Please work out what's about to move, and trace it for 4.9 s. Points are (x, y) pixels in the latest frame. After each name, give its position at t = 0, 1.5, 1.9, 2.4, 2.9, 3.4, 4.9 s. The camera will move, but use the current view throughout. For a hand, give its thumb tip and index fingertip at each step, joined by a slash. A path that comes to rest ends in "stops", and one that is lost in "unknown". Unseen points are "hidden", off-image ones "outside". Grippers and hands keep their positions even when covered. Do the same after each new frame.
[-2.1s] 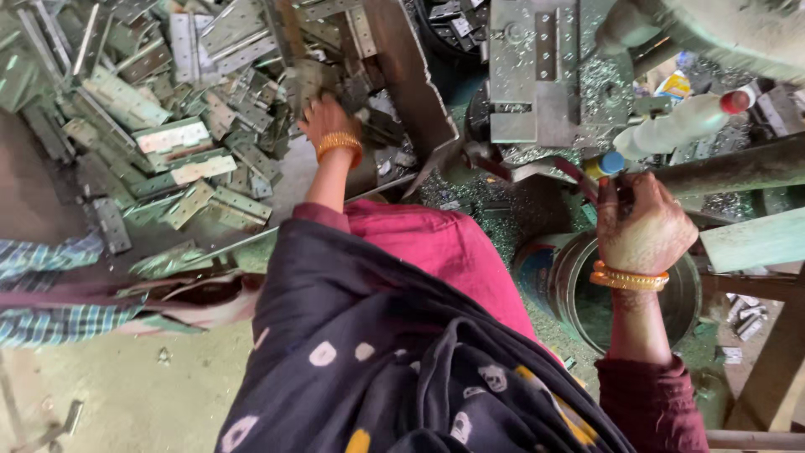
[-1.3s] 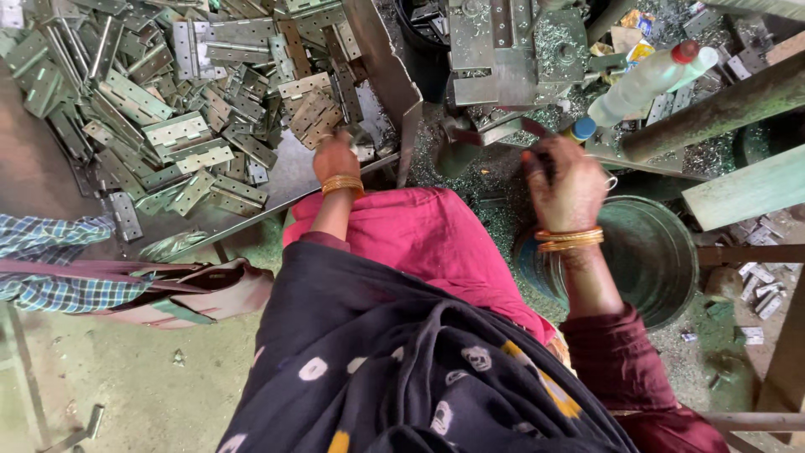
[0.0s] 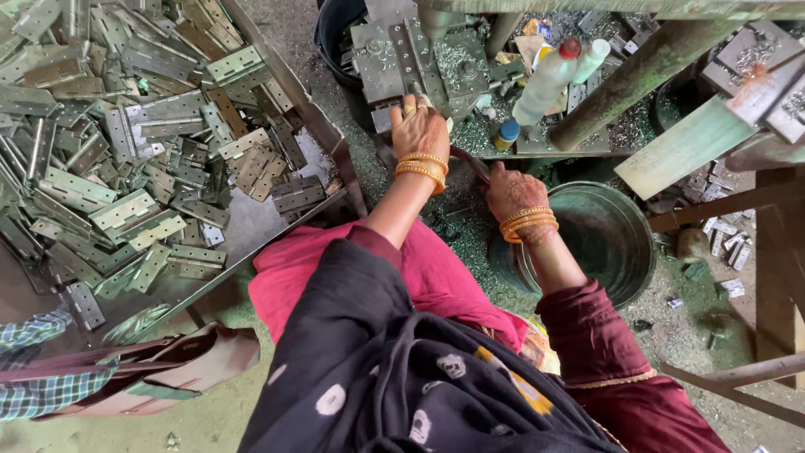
bent metal lever handle: (465, 159) (455, 184) (455, 179) (457, 179) (456, 173) (456, 160) (458, 177)
steel hinge with holes: (411, 53) (388, 17) (387, 8) hidden hidden hidden hidden
steel hinge with holes: (421, 101) (398, 60) (397, 51) (398, 48) (392, 39) hidden (406, 70)
left hand: (430, 118)/(428, 121) (417, 97)/(409, 89) (415, 88)/(408, 78) (413, 70)/(403, 59) (409, 87)/(407, 73) (438, 100)/(443, 70) (432, 107)/(417, 106)
right hand: (494, 183)/(502, 177) (480, 209)/(494, 211) (480, 207)/(495, 210) (473, 206)/(489, 208) (469, 211)/(486, 213) (480, 165)/(495, 161) (478, 213)/(489, 212)

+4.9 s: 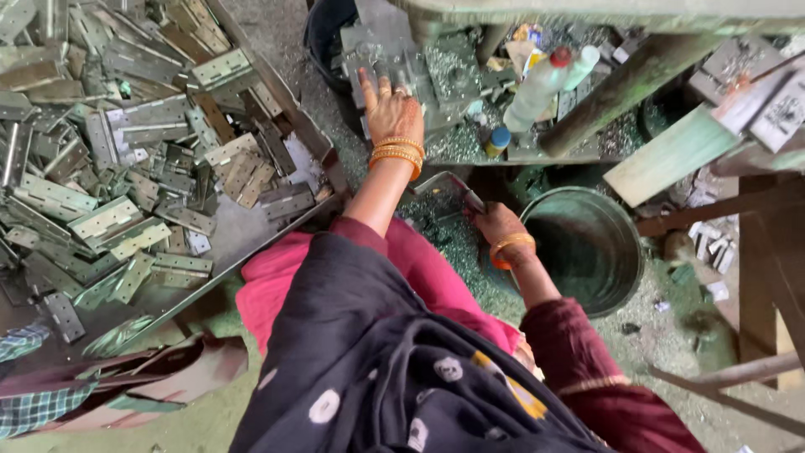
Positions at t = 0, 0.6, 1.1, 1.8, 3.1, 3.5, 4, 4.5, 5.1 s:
bent metal lever handle: (449, 177) (451, 183) (441, 168) (425, 161) (453, 162) (452, 176) (451, 173) (446, 183) (449, 174)
steel hinge with holes: (396, 69) (394, 61) (404, 56) (404, 56) (397, 40) (395, 29) hidden hidden hidden
steel hinge with holes: hidden hidden hidden (231, 199) (410, 86) (411, 78) (400, 60) (392, 52) (394, 71)
left hand: (423, 108)/(407, 106) (412, 103)/(400, 87) (300, 180)/(280, 164) (255, 203)/(243, 193) (429, 121)/(412, 113) (429, 114)/(406, 97) (426, 108)/(407, 99) (414, 95)/(402, 81) (413, 111)/(398, 97)
right hand: (470, 214)/(481, 212) (472, 216)/(483, 210) (497, 168)/(508, 171) (474, 162)/(485, 164) (471, 184)/(489, 171) (472, 212)/(483, 208) (473, 213)/(486, 212) (474, 212)/(487, 213) (470, 212)/(486, 203)

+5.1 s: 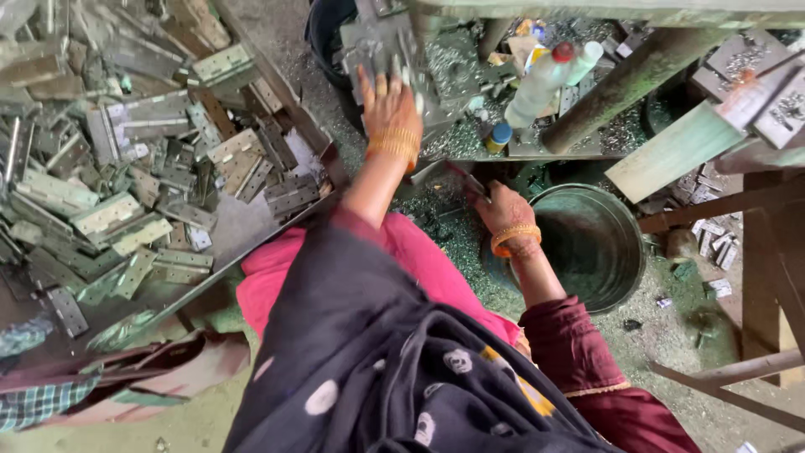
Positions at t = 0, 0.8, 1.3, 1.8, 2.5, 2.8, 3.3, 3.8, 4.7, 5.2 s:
steel hinge with holes: (400, 63) (422, 101) (417, 82) (415, 64) (396, 54) (391, 42) (421, 47) (421, 47) (405, 54) (403, 34)
steel hinge with holes: hidden hidden hidden hidden hidden hidden (267, 170) (251, 171) (415, 100) (414, 84)
left hand: (418, 103)/(404, 89) (442, 132)/(413, 103) (443, 109)/(413, 91) (428, 104)/(415, 105) (418, 95)/(410, 86) (414, 72)/(403, 47) (291, 193)/(267, 176) (255, 189)/(249, 185) (426, 124)/(423, 124) (438, 110)/(421, 100)

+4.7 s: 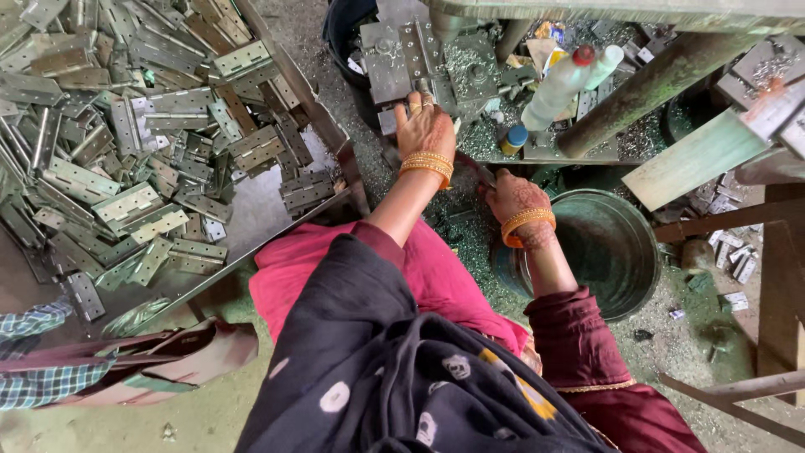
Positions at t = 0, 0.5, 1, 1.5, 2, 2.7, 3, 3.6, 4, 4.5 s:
steel hinge with holes: (419, 45) (418, 25) (415, 10) hidden hidden hidden hidden hidden hidden hidden
steel hinge with holes: (428, 93) (427, 77) (423, 55) (423, 39) (427, 35) (441, 75) (448, 95) (435, 83) (429, 72) (413, 45)
left hand: (438, 118)/(435, 117) (450, 104)/(434, 93) (434, 90)/(427, 82) (432, 85)/(426, 69) (431, 67)/(425, 51) (456, 89)/(451, 81) (444, 121)/(433, 90) (447, 102)/(435, 94) (439, 98)/(431, 89) (428, 81)/(415, 68)
right hand: (489, 189)/(504, 184) (487, 202)/(503, 202) (493, 204)/(502, 199) (490, 197)/(502, 195) (486, 197)/(501, 200) (481, 189)/(501, 186) (486, 191)/(505, 189) (488, 202)/(501, 199) (486, 193)/(496, 193) (478, 196)/(495, 201)

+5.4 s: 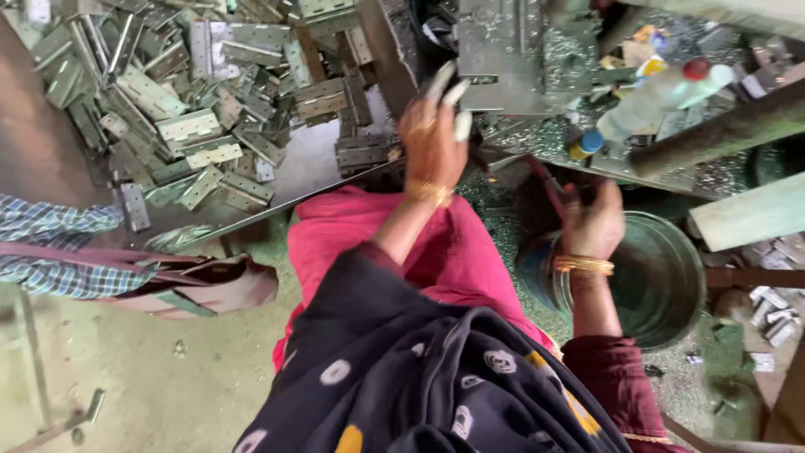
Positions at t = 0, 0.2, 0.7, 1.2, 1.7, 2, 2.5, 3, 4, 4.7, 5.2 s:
bent metal lever handle: (531, 161) (527, 149) (536, 145) (545, 144) (546, 150) (534, 153) (530, 152) (522, 165) (527, 159) (524, 166) (521, 171)
steel hinge with holes: (518, 25) (518, 25) (518, 25) (518, 25) (518, 25) (521, 15) outside hidden hidden hidden hidden
steel hinge with holes: (362, 154) (360, 145) (354, 143) (340, 128) (523, 76) (514, 69) (512, 47) (507, 21) hidden (513, 52) (516, 47)
left hand: (459, 114)/(454, 83) (366, 157)/(341, 141) (343, 160)/(327, 149) (340, 130)/(333, 122) (534, 106)/(538, 84) (531, 99)/(511, 93) (517, 89)/(504, 86) (511, 67)/(502, 60) (533, 100)/(541, 89) (524, 92)/(509, 90) (526, 77)/(513, 74)
right hand: (570, 183)/(587, 174) (576, 165)/(586, 168) (575, 165)/(590, 168) (574, 164)/(588, 166) (571, 161)/(594, 158) (555, 192)/(577, 176) (536, 204)/(554, 209) (536, 203)/(549, 204) (541, 190)/(560, 182) (534, 205)/(553, 209) (539, 205)/(552, 209)

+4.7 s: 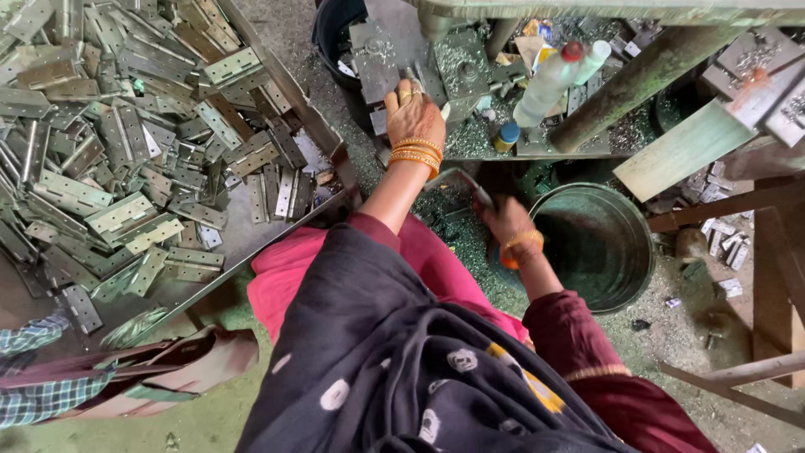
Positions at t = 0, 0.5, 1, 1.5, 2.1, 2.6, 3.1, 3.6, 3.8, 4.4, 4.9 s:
bent metal lever handle: (457, 172) (456, 177) (458, 166) (460, 177) (463, 172) (456, 179) (458, 149) (456, 162) (454, 161) (459, 167) (461, 174)
steel hinge with holes: (419, 76) (421, 71) (413, 52) (407, 65) (426, 54) hidden hidden hidden hidden hidden hidden
steel hinge with holes: hidden hidden hidden hidden (282, 147) (404, 61) (410, 49) stops
left hand: (435, 108)/(422, 109) (433, 95)/(422, 95) (421, 91)/(417, 76) (400, 110)/(394, 92) (275, 174)/(266, 170) (435, 114)/(421, 106) (434, 98)/(424, 101) (423, 94)/(414, 88) (418, 96)/(413, 92) (416, 95)/(411, 80) (415, 78)/(408, 64)
right hand: (474, 205)/(494, 204) (480, 204)/(494, 204) (479, 200)/(492, 205) (475, 216)/(490, 219) (477, 214)/(493, 215) (472, 214)/(489, 214) (472, 187)/(497, 189) (475, 193)/(488, 201) (470, 196)/(487, 199) (472, 200)/(487, 205) (476, 201)/(489, 204)

